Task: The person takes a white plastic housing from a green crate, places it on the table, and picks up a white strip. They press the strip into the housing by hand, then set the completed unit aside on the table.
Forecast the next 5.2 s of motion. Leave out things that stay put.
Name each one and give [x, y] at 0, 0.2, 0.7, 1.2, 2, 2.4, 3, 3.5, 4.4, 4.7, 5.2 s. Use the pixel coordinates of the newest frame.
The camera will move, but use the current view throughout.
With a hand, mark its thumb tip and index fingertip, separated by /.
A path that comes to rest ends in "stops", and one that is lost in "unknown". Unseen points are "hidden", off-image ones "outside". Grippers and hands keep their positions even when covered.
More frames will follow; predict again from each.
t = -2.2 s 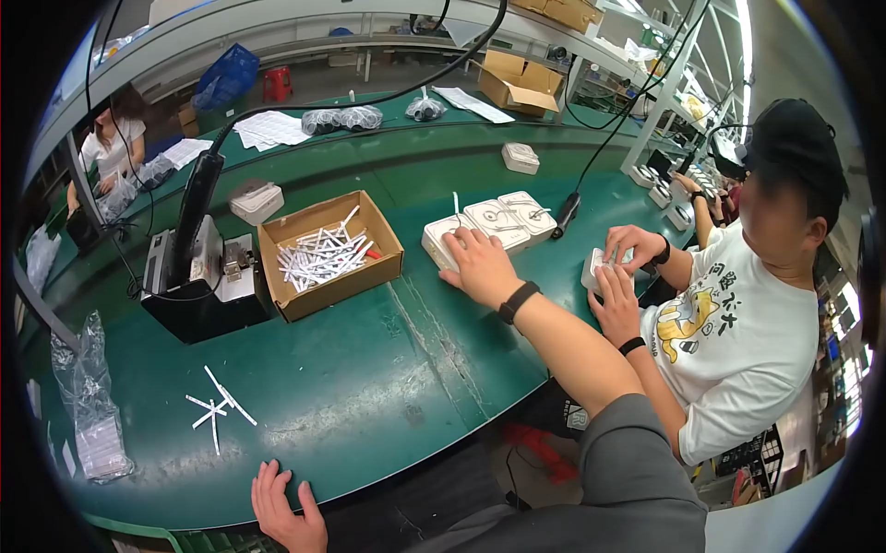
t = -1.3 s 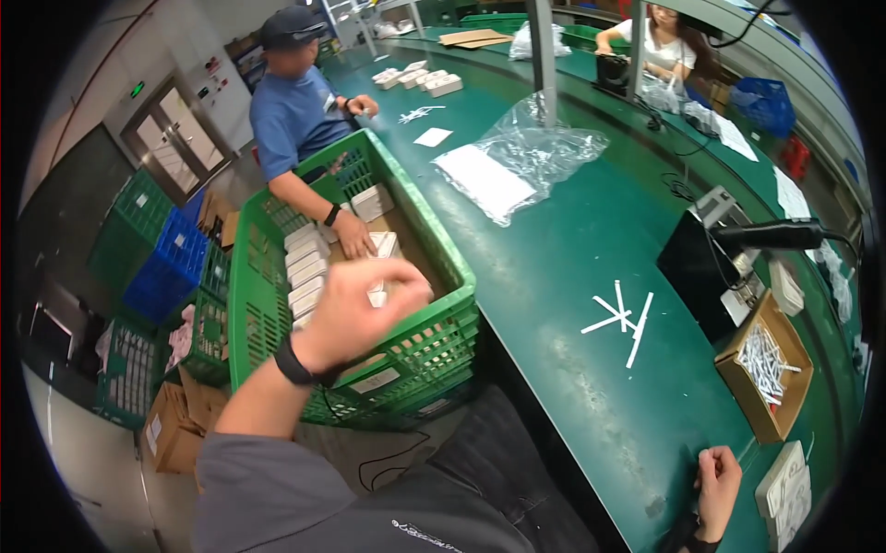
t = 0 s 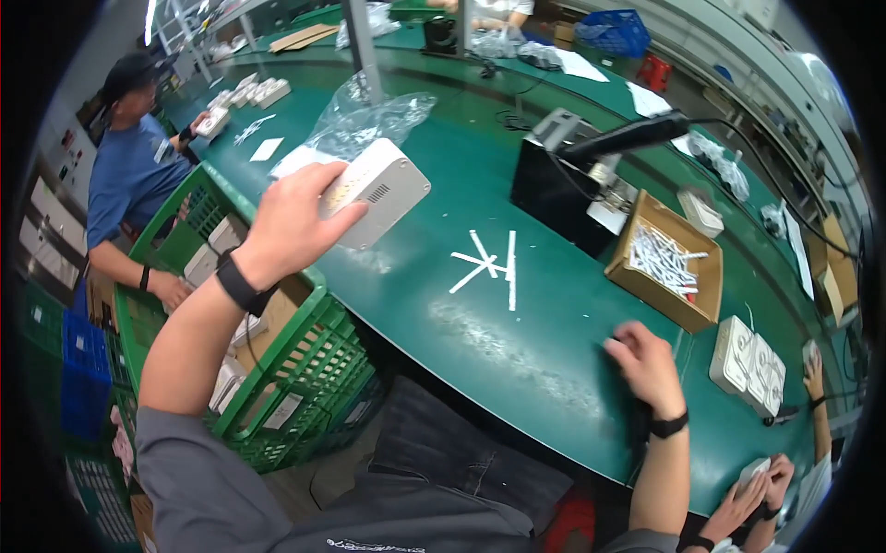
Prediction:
white housing with gold lettering: [377, 194] [434, 183] [470, 222] [483, 223] stops
white housing with gold lettering: hidden hidden hidden hidden hidden hidden [263, 396] [253, 403] [426, 199] [439, 201] [452, 209]
thin white strip: [512, 290] [531, 302] [578, 332] [619, 359] [626, 361] stops
thin white strip: [469, 276] [469, 276] [524, 319] [522, 314] [596, 317] stops
bunch of thin white strips: [490, 257] [490, 257] [577, 295] [624, 324] stops
left hand: [356, 204]/[344, 169] [421, 188]/[406, 160] [464, 219]/[444, 197] [456, 234]/[437, 198] [229, 348]/[221, 337] [239, 364]/[232, 352] [272, 417]/[261, 386] [254, 414]/[245, 398] [448, 177]/[443, 153] [475, 175]/[464, 153] [466, 197]/[457, 169]
right hand: [610, 340]/[618, 338] [486, 310]/[497, 265] [542, 350]/[552, 308] [517, 373]/[531, 327] [410, 462]/[390, 410] [505, 331]/[529, 293] [520, 426]/[513, 379] [514, 430]/[515, 382] [505, 440]/[509, 401] [505, 440]/[508, 401] [506, 431]/[513, 398]

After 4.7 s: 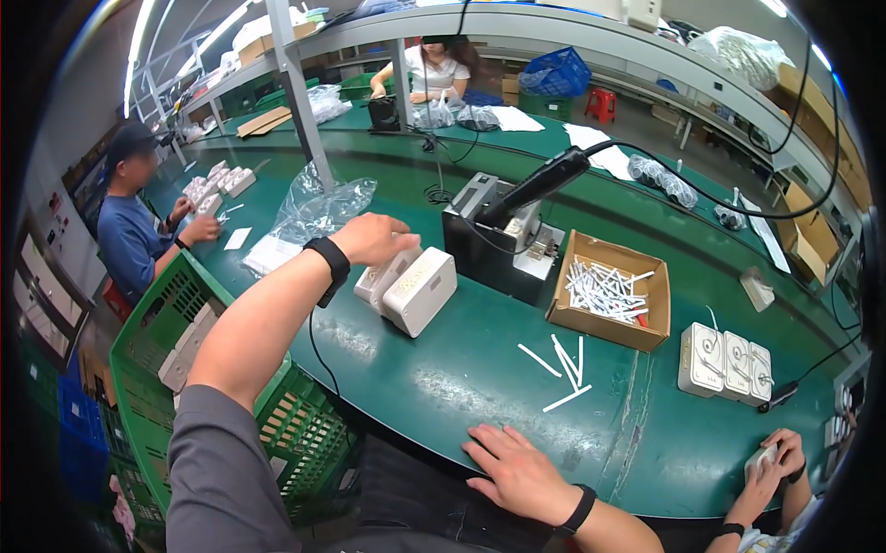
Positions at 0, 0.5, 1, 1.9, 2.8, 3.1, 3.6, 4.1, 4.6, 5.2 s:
pair of white housings: hidden hidden [209, 447] [226, 456] [169, 321] [299, 255] [355, 257] [354, 266] stops
white housing with gold lettering: [189, 420] [189, 420] [189, 420] [189, 420] hidden hidden hidden hidden [202, 427] [207, 426]
left hand: [414, 249]/[406, 229] [408, 270]/[400, 245] [217, 332]/[211, 329] [236, 478]/[205, 444] [170, 348]/[147, 276] [286, 271]/[270, 193] [357, 270]/[342, 217] [258, 259]/[243, 234] [216, 447]/[190, 409] [224, 446]/[194, 419]
right hand: [471, 484]/[468, 448] [470, 476]/[471, 444] [502, 488]/[495, 446] [554, 415]/[550, 394] [536, 417]/[537, 401] [535, 423]/[538, 405] [531, 422]/[537, 402] [548, 425]/[551, 407] [572, 405]/[572, 391] [558, 397]/[561, 390]

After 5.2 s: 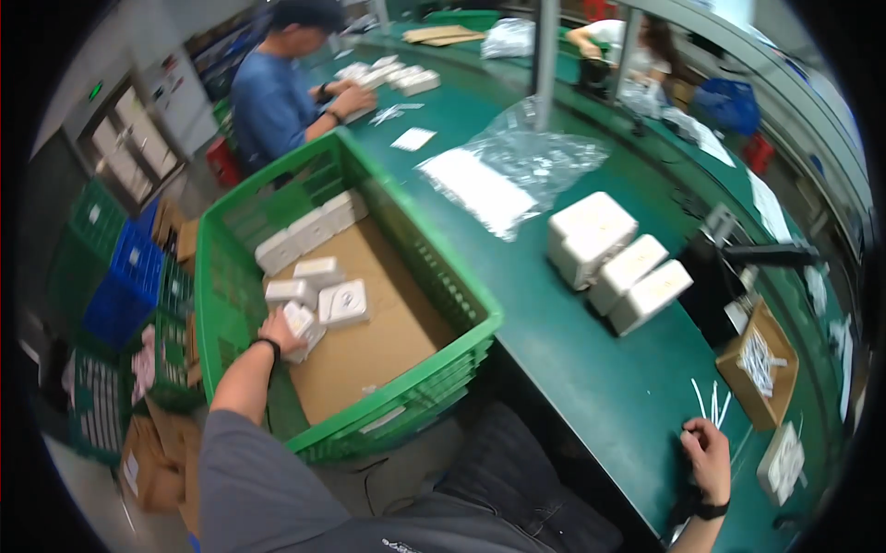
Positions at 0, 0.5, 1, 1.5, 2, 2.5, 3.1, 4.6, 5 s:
white housing with gold lettering: [305, 332] [316, 256] [586, 331] [614, 344] [627, 348] stops
white housing with gold lettering: [292, 321] [292, 241] [555, 293] [589, 312] [608, 312] [603, 328] stops
white plastic housing: [342, 303] [342, 303] [342, 303] [342, 303] [342, 303] [342, 303] [347, 301] [559, 288] [567, 305]
left hand: [304, 347]/[279, 309] [304, 272]/[281, 216] [543, 340]/[540, 237] [597, 354]/[572, 277] [604, 372]/[572, 279] [617, 376]/[586, 278] [343, 320]/[327, 289] [557, 267]/[547, 278] [537, 265]/[536, 247]
right hand: [686, 435]/[689, 430] [675, 449]/[679, 433] [673, 452]/[678, 438] [670, 452]/[677, 438] [678, 452]/[681, 439] [688, 449]/[690, 434] [701, 442]/[700, 431] [686, 439]/[685, 429] [686, 444]/[685, 432]

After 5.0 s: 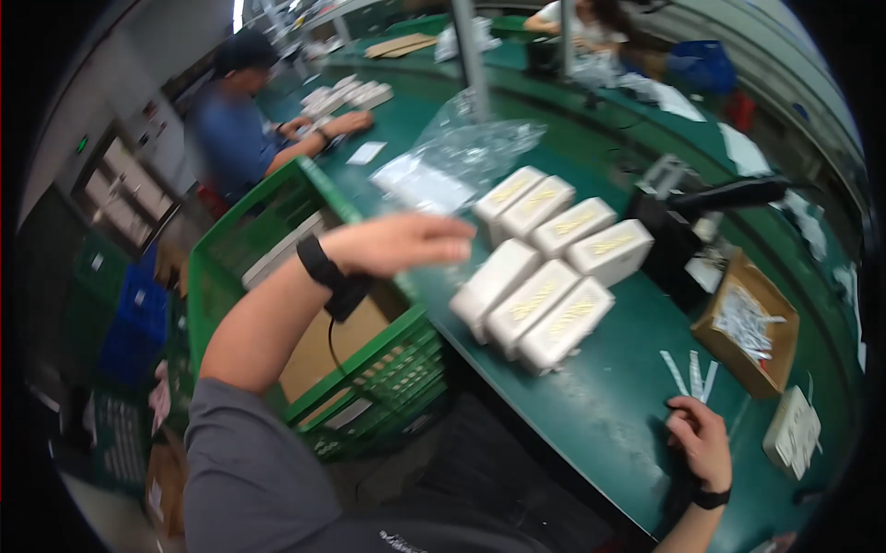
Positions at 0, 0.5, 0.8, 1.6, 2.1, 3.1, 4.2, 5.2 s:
white housing with gold lettering: [566, 326] [566, 326] [566, 326] [566, 326] [566, 326] [566, 326] [566, 326] [641, 434]
white housing with gold lettering: hidden [286, 312] [284, 319] [449, 230] [468, 253] stops
white housing with gold lettering: [297, 289] [297, 289] [297, 289] hidden hidden [304, 290] [441, 231] [436, 235]
left hand: [456, 251]/[466, 235] [281, 318]/[274, 291] [278, 324]/[271, 311] [461, 218]/[438, 182] [492, 233]/[462, 224] [301, 295]/[290, 275] [451, 244]/[433, 214] [637, 415]/[652, 379]
right hand: [671, 423]/[671, 410] [698, 407]/[693, 399] [695, 400]/[691, 400] [677, 406]/[671, 396] [672, 412]/[667, 403] [694, 405]/[688, 400] [656, 424]/[666, 406] [700, 411]/[707, 414]

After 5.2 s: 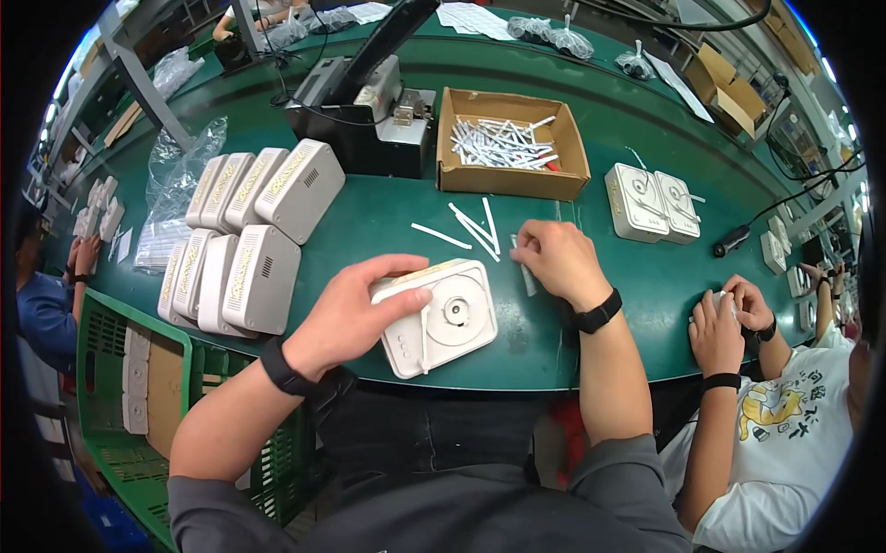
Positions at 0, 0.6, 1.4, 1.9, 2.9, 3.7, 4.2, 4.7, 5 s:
white housing with gold lettering: [436, 317] [471, 276] [475, 278] [474, 276] [478, 280] stops
thin white strip: [526, 274] [510, 241] [503, 245] [536, 271] [513, 251] [511, 253] [529, 270] [517, 278] [520, 275]
left hand: [417, 302]/[415, 259] [447, 321]/[468, 256] [472, 298]/[483, 287] [476, 297]/[474, 283] [477, 286]/[473, 278] stops
right hand: [516, 251]/[527, 249] [520, 242]/[522, 236] [513, 243]/[513, 238] [521, 241]/[522, 231] [515, 253]/[505, 246] [516, 258]/[504, 251] [515, 276]/[511, 268] [504, 285]/[502, 279] [504, 285]/[503, 282]

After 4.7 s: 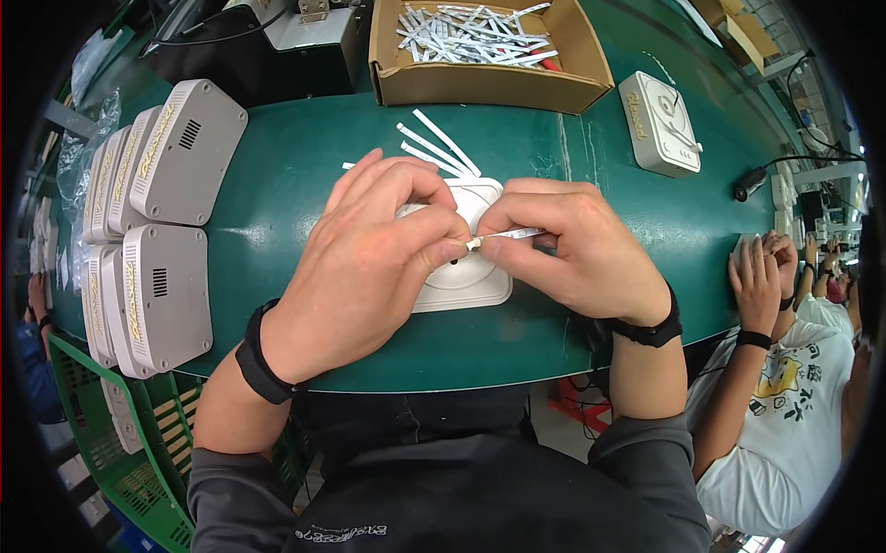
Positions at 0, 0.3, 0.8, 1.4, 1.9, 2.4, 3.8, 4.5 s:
white housing with gold lettering: [458, 249] [457, 249] [458, 250] [457, 249] [457, 248] [453, 253] [559, 225] [666, 206]
thin white strip: [509, 235] [514, 231] [512, 236] [507, 241] [507, 239] [498, 251] [553, 207] [633, 261]
left hand: [446, 247]/[444, 238] [447, 248]/[444, 239] [445, 251]/[442, 243] [449, 248]/[441, 239] [447, 250]/[439, 241] [448, 253]/[436, 250] [405, 165]/[394, 157] [194, 307]/[146, 286]
right hand: [490, 248]/[486, 237] [490, 248]/[489, 242] [489, 252]/[485, 247] [483, 255]/[479, 249] [481, 253]/[471, 247] [481, 263]/[469, 250] [557, 286]/[611, 189] [558, 206]/[586, 143]

